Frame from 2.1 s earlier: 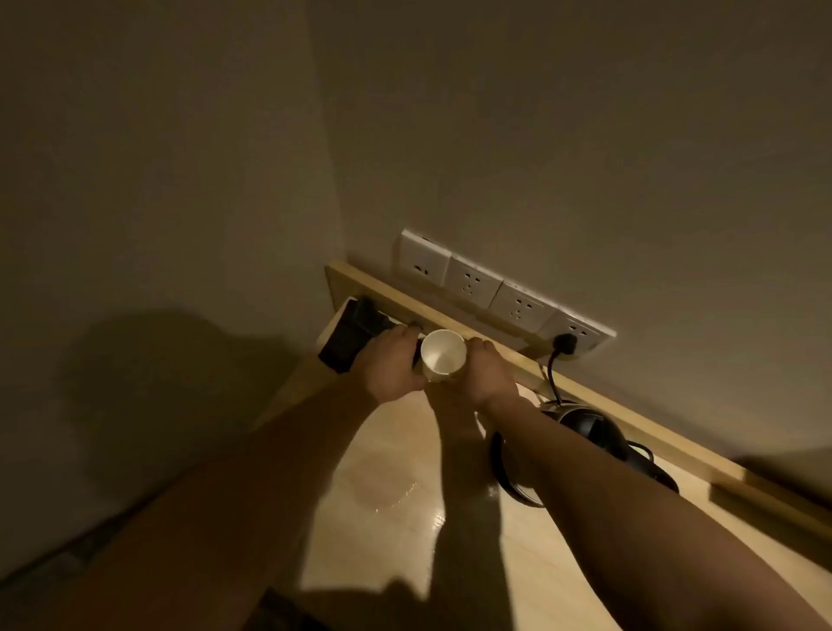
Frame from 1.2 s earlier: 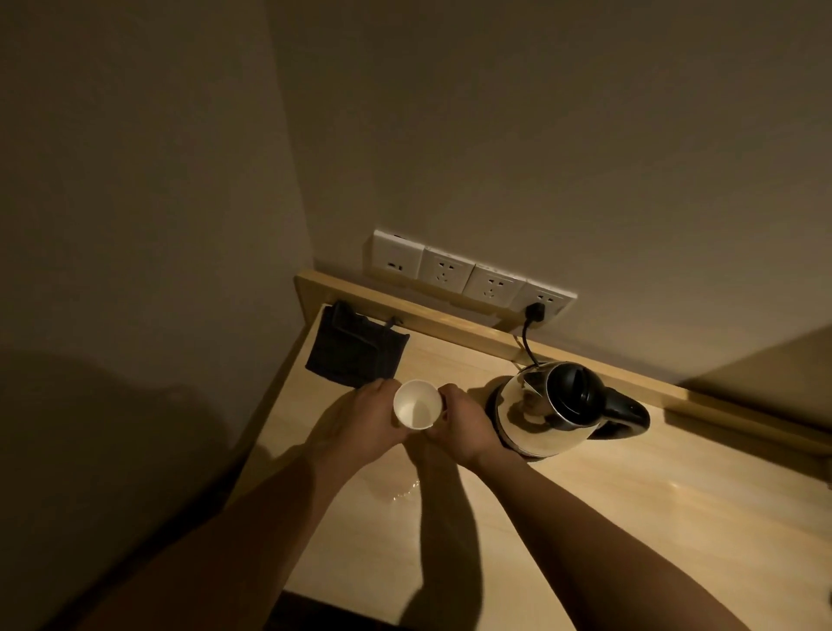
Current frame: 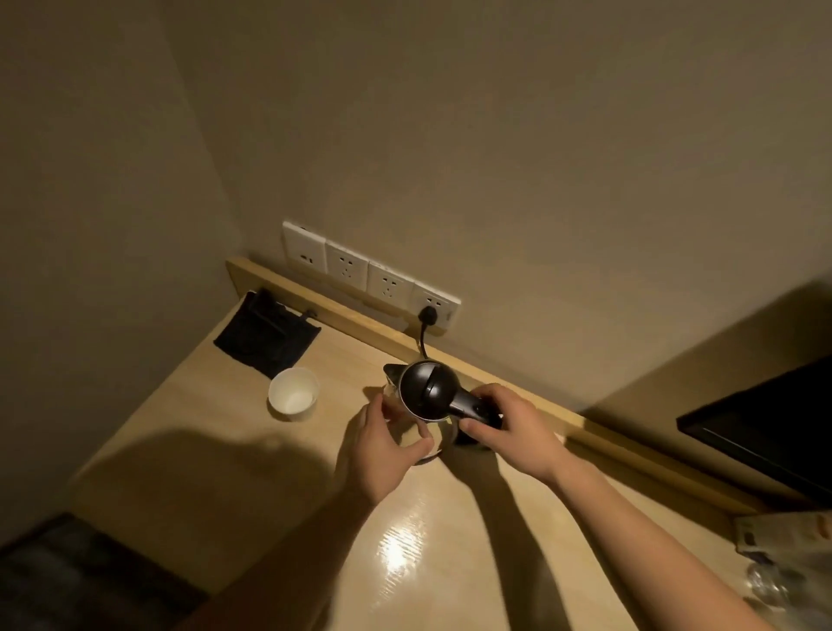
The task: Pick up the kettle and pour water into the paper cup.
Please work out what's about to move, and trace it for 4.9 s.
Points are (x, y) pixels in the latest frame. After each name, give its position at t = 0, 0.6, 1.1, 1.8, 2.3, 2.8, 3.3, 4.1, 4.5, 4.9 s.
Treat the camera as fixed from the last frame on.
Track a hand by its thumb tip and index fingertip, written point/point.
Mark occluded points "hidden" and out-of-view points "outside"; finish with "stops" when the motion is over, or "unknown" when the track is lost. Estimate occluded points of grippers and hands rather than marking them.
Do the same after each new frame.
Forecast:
steel electric kettle with black handle: (426, 406) (420, 405) (387, 406) (373, 409) (378, 415) (381, 416) (382, 415) (381, 414) (372, 410) (393, 401)
left hand: (430, 439)/(403, 406) (435, 438)/(405, 409) (398, 439)/(374, 413) (363, 431)/(354, 416) (365, 429)/(359, 421) (363, 426)/(361, 422) (359, 422)/(361, 421) (359, 421)/(359, 420) (365, 428)/(357, 417) (398, 431)/(378, 402)
right hand: (461, 422)/(470, 399) (451, 422)/(450, 393) (408, 407)/(401, 381) (353, 391)/(361, 376) (352, 389)/(361, 378) (350, 385)/(361, 373) (346, 383)/(358, 368) (343, 379)/(357, 365) (355, 385)/(361, 372) (420, 405)/(418, 376)

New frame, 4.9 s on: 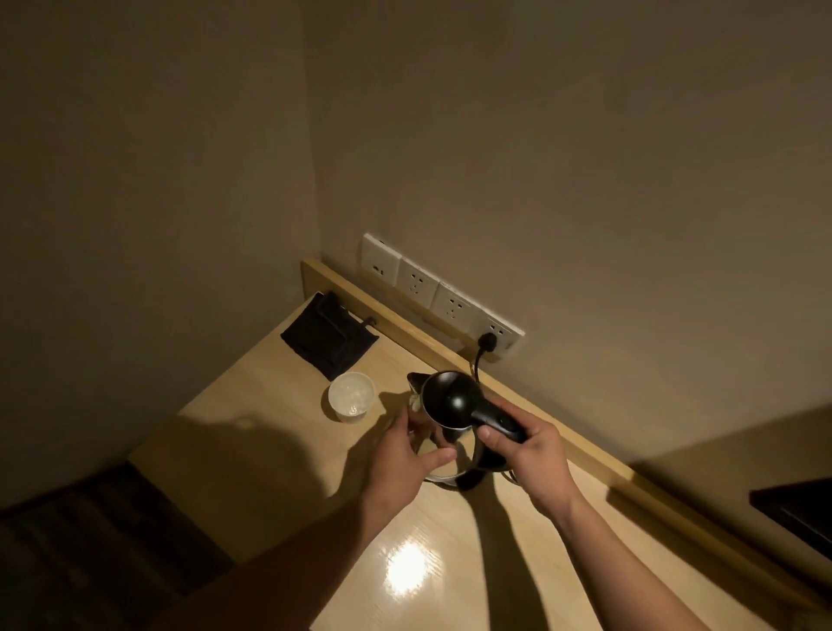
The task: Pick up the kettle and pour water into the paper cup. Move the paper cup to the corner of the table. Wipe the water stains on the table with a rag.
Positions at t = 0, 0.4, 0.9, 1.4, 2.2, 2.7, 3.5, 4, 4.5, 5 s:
white paper cup: (351, 396) (351, 396) (351, 396) (351, 396) (355, 394) (387, 351) (392, 345) stops
steel electric kettle with black handle: (449, 422) (470, 429) (476, 435) stops
left hand: (453, 452)/(436, 420) (479, 466)/(460, 438) (494, 472)/(461, 446) (384, 427)/(351, 396) (345, 410)/(347, 381) (375, 365)/(381, 339) (348, 339)/(352, 323) (344, 357)/(347, 322) (346, 361)/(354, 321) (322, 379)/(333, 338)
right hand: (480, 431)/(481, 402) (507, 445)/(512, 413) (518, 457)/(520, 425) (439, 449)/(447, 422) (335, 408)/(365, 384) (368, 364)/(398, 346) (371, 405)/(404, 383) (304, 490)/(371, 464) stops

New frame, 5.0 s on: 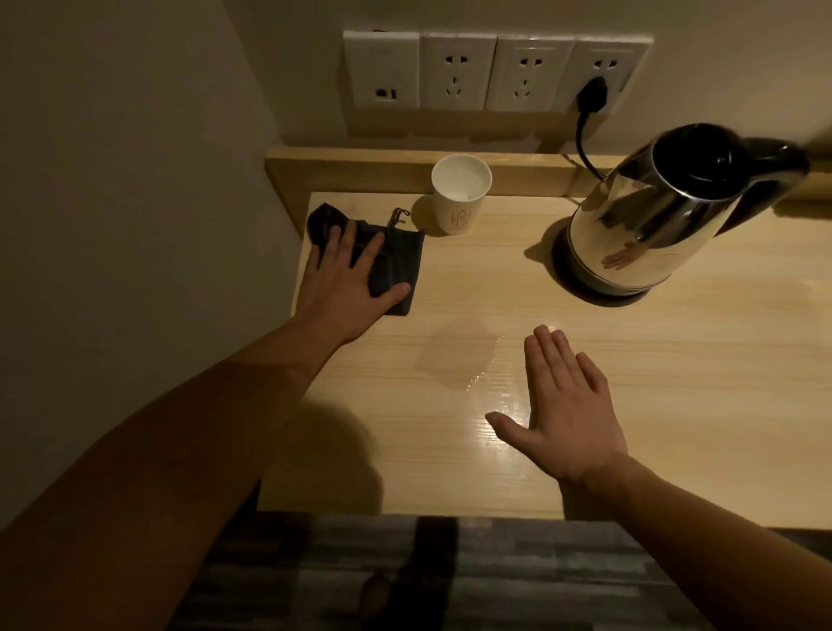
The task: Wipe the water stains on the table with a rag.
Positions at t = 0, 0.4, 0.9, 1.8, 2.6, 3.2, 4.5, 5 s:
dark gray rag: (368, 259) (359, 360) (368, 464) (411, 270) (422, 415) (456, 391) (475, 283) (479, 323)
left hand: (405, 282)/(377, 232) (397, 404)/(362, 343) (385, 500)/(373, 468) (454, 290)/(434, 248) (469, 478)/(445, 411) (481, 402)/(483, 384) (402, 328)/(375, 281) (403, 329)/(376, 282)
right hand: (492, 405)/(534, 333) (493, 411)/(537, 336) (494, 414)/(538, 338) (492, 406)/(535, 332) (495, 410)/(538, 337) (495, 412)/(536, 336) (434, 298)/(440, 245) (442, 347)/(452, 286)

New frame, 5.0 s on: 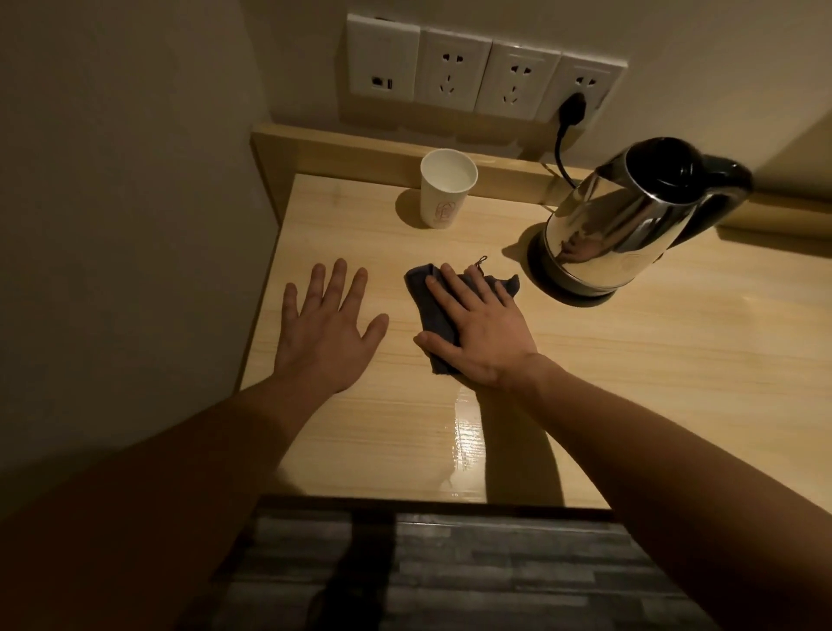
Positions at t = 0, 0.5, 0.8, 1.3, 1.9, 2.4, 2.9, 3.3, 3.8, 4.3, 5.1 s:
dark gray rag: (455, 316) (444, 447) (460, 525) (488, 282) (501, 325) (516, 440) (605, 520) (578, 332) (581, 389) (586, 555) (643, 319)
left hand: (383, 311)/(358, 264) (373, 317)/(359, 275) (411, 362)/(398, 312) (448, 369)/(425, 317) (447, 368)/(425, 316) (448, 370)/(425, 319) (507, 391)/(481, 339) (508, 390)/(483, 335) (507, 390)/(481, 336) (511, 397)/(489, 343) (562, 414)/(537, 357)
right hand: (421, 330)/(434, 273) (414, 481)/(417, 412) (454, 524)/(431, 492) (476, 272)/(475, 241) (477, 339)/(476, 291) (500, 461)/(487, 407) (611, 468)/(594, 497) (543, 355)/(542, 311) (553, 414)/(549, 364) (573, 569)/(546, 537) (618, 330)/(619, 293)

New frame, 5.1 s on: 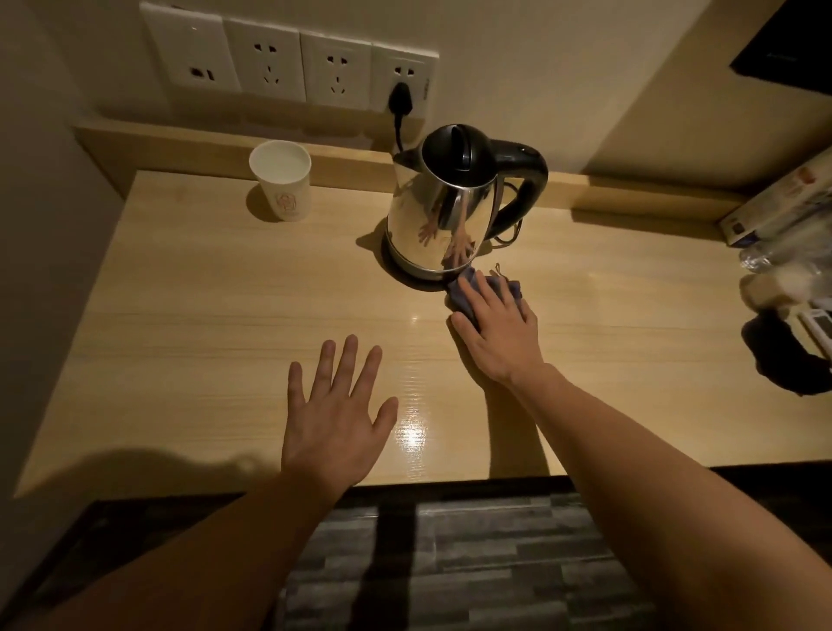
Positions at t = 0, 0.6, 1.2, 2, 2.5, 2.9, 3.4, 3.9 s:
dark gray rag: (481, 299) (456, 389) (439, 517) (68, 334) (175, 219) (185, 192) (186, 182) (179, 182)
left hand: (392, 394)/(373, 341) (392, 394)/(372, 340) (369, 402)/(368, 374) (26, 280)/(46, 264) (134, 179)/(140, 182) (161, 173)/(166, 172) (172, 190)/(164, 167) (169, 204)/(147, 177)
right hand: (456, 310)/(463, 276) (445, 415)/(438, 375) (461, 465)/(432, 466) (136, 287)/(113, 275) (213, 190)/(206, 192) (205, 190)/(214, 166) (189, 221)/(217, 189) (174, 241)/(212, 195)

